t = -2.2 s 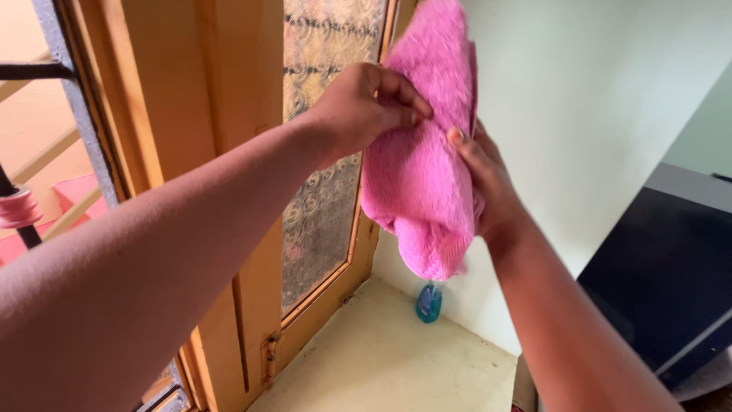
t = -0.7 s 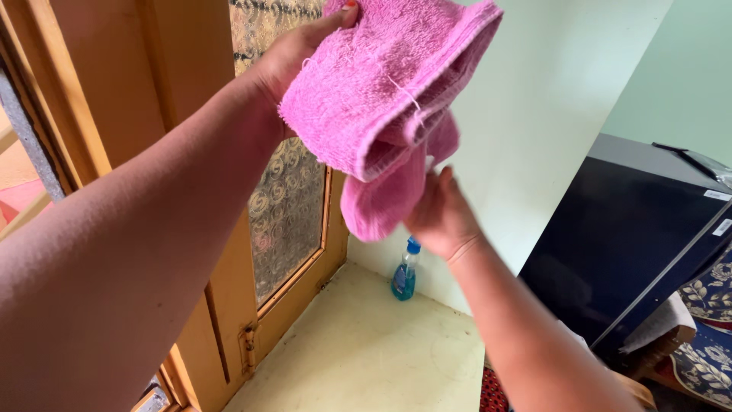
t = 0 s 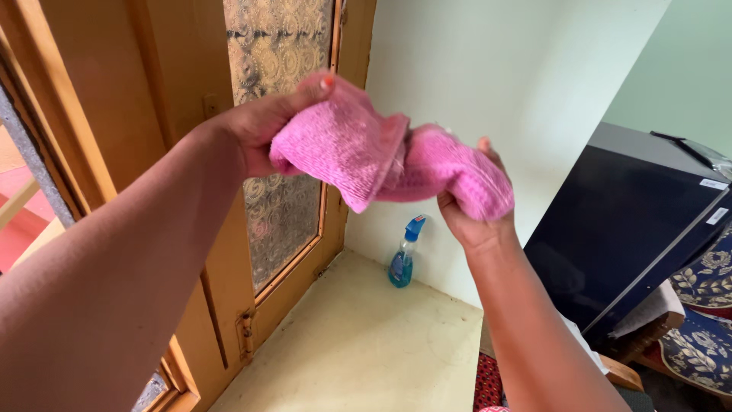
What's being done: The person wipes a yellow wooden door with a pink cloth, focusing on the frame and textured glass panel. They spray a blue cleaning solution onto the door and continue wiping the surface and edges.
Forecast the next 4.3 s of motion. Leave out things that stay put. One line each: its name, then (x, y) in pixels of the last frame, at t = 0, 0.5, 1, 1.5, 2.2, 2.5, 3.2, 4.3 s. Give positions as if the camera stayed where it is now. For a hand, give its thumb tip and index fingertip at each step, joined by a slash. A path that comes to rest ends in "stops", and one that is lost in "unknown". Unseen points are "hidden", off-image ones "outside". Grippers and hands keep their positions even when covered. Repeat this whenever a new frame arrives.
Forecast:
pink cloth: (383, 154) (376, 158) (459, 115) (417, 124) outside outside outside outside
left hand: (327, 82)/(350, 115) (365, 115)/(337, 97) (442, 158)/(422, 141) (415, 74)/(388, 87) outside outside outside outside
right hand: (483, 144)/(467, 147) (416, 170)/(414, 136) (455, 129)/(442, 119) (456, 111)/(418, 103) outside outside outside outside

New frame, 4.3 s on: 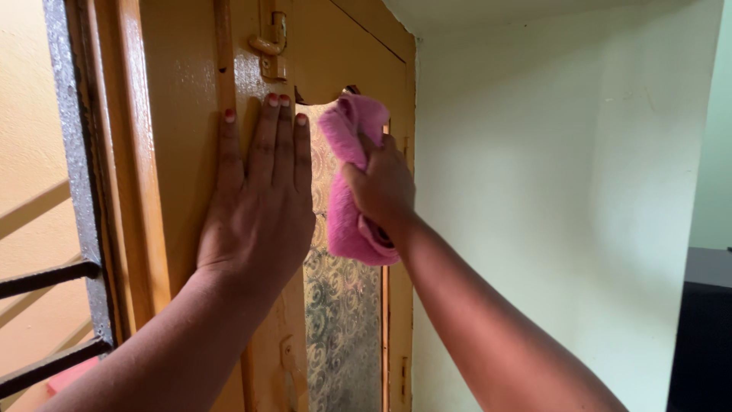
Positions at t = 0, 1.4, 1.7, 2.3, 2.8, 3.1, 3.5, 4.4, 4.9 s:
pink cloth: (355, 177) (382, 183) (354, 179) (358, 179) (380, 182) (364, 198) (333, 268) (385, 178) (371, 186)
left hand: (294, 189)/(291, 123) (307, 181)/(308, 112) (315, 181)/(315, 108) (312, 189)/(310, 121) (310, 186)/(309, 114) (317, 184)/(310, 115) (316, 188)/(311, 110) (308, 190)/(296, 130) (309, 186)/(303, 121)
right hand: (348, 166)/(356, 138) (377, 166)/(385, 145) (346, 168)/(350, 132) (354, 166)/(360, 133) (377, 166)/(389, 137) (361, 184)/(367, 151) (320, 264)/(326, 212) (380, 161)/(392, 136) (365, 169)/(374, 139)

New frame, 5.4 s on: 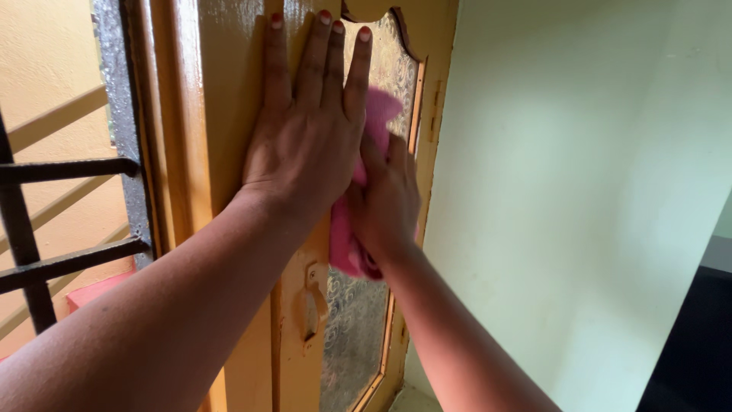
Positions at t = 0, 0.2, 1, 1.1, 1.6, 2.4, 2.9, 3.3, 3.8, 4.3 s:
pink cloth: (366, 183) (374, 155) (400, 112) (402, 121) (411, 137) (361, 183) (397, 167) (400, 177) (361, 246) (359, 243)
left hand: (348, 114)/(360, 30) (349, 116)/(359, 35) (341, 116)/(348, 42) (342, 117)/(347, 44) (341, 117)/(342, 48) (346, 118)/(339, 56) (338, 122)/(336, 57) (338, 126)/(337, 58) (346, 122)/(337, 67) (329, 247)/(333, 181)
right hand: (346, 172)/(356, 122) (361, 144)/(369, 97) (400, 97)/(410, 67) (402, 104)/(412, 75) (409, 118)/(422, 93) (349, 175)/(355, 132) (397, 150)/(409, 123) (399, 164)/(408, 136) (356, 245)/(355, 210) (352, 241)/(361, 198)

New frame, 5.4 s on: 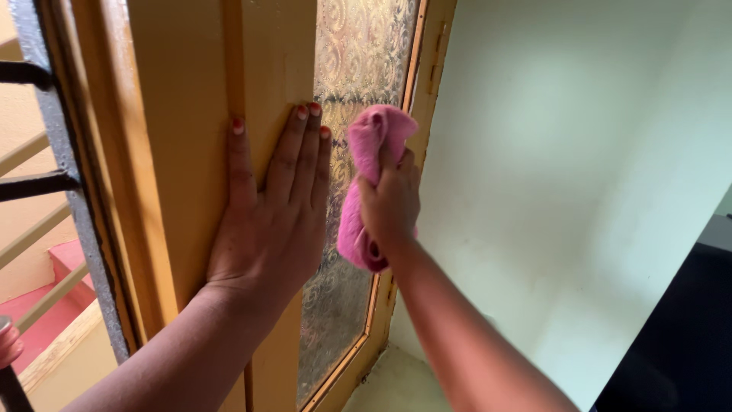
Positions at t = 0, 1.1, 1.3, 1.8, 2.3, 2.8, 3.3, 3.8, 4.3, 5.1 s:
pink cloth: (369, 185) (391, 162) (388, 170) (377, 222) (324, 278) (341, 260) (369, 248) (342, 284) (299, 347) (330, 308)
left hand: (316, 201)/(318, 130) (319, 202)/(316, 141) (317, 204)/(315, 140) (314, 205)/(313, 139) (319, 210)/(315, 143) (315, 210)/(315, 146) (318, 216)/(327, 155) (319, 222)/(327, 161) (309, 264)/(320, 205) (329, 261)/(332, 215)
right hand: (365, 175)/(380, 147) (388, 147)/(403, 118) (386, 154)/(402, 131) (374, 206)/(386, 191) (307, 284)/(315, 235) (338, 250)/(337, 221) (366, 235)/(378, 214) (346, 275)/(346, 246) (290, 354)/(293, 305) (322, 308)/(327, 273)

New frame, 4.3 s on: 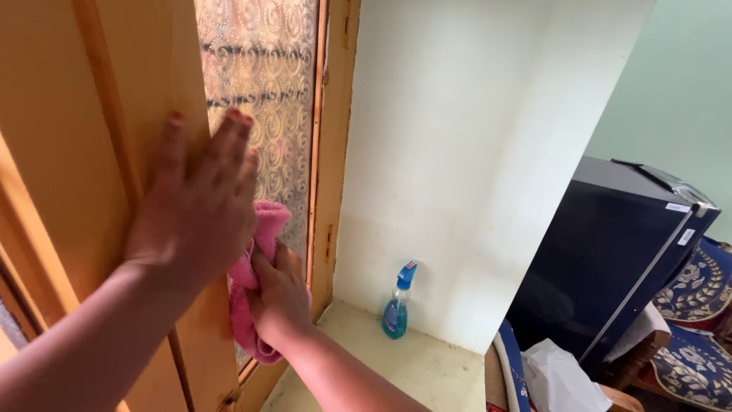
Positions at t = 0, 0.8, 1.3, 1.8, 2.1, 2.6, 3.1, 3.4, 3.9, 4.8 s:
pink cloth: (256, 280) (284, 245) (319, 222) (285, 256) (273, 284) (301, 267) (325, 259) (293, 303) (276, 296) (265, 94)
left hand: (249, 200)/(253, 144) (269, 197)/(268, 153) (268, 192)/(273, 151) (268, 189)/(267, 152) (265, 186)/(267, 153) (268, 183)/(268, 156) (274, 176)/(271, 159) (271, 177)/(267, 154) (290, 192)/(289, 137) (320, 203)/(296, 126)
right hand: (248, 287)/(245, 244) (277, 246)/(278, 214) (314, 220)/(322, 187) (274, 256)/(282, 227) (257, 303)/(258, 263) (296, 263)/(298, 239) (319, 259)/(327, 225) (289, 297)/(303, 256) (266, 300)/(264, 282) (256, 112)/(260, 79)

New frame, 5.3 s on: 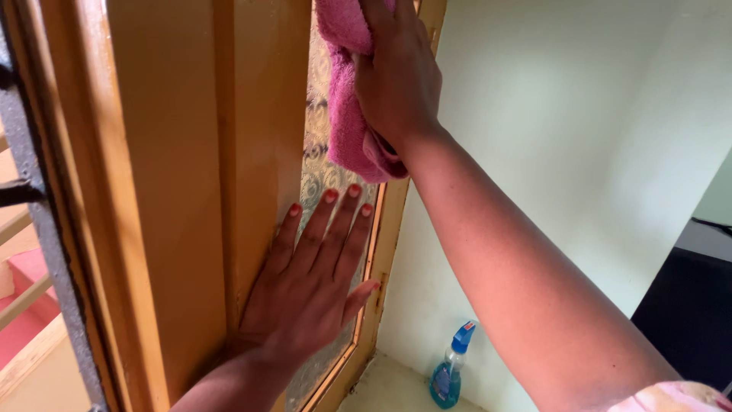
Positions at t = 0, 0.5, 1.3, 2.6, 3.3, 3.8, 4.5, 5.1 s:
pink cloth: (357, 80) (392, 72) (378, 214) (346, 18) (369, 18) (332, 30) (378, 7) (389, 30)
left hand: (374, 284)/(362, 209) (368, 274)/(361, 205) (361, 264)/(357, 201) (280, 94)/outside (279, 116)/(295, 1) (278, 100)/outside (286, 102)/outside (275, 122)/(288, 26)
right hand: (365, 52)/outside (393, 40)/outside (370, 196)/(389, 177) outside outside outside outside outside

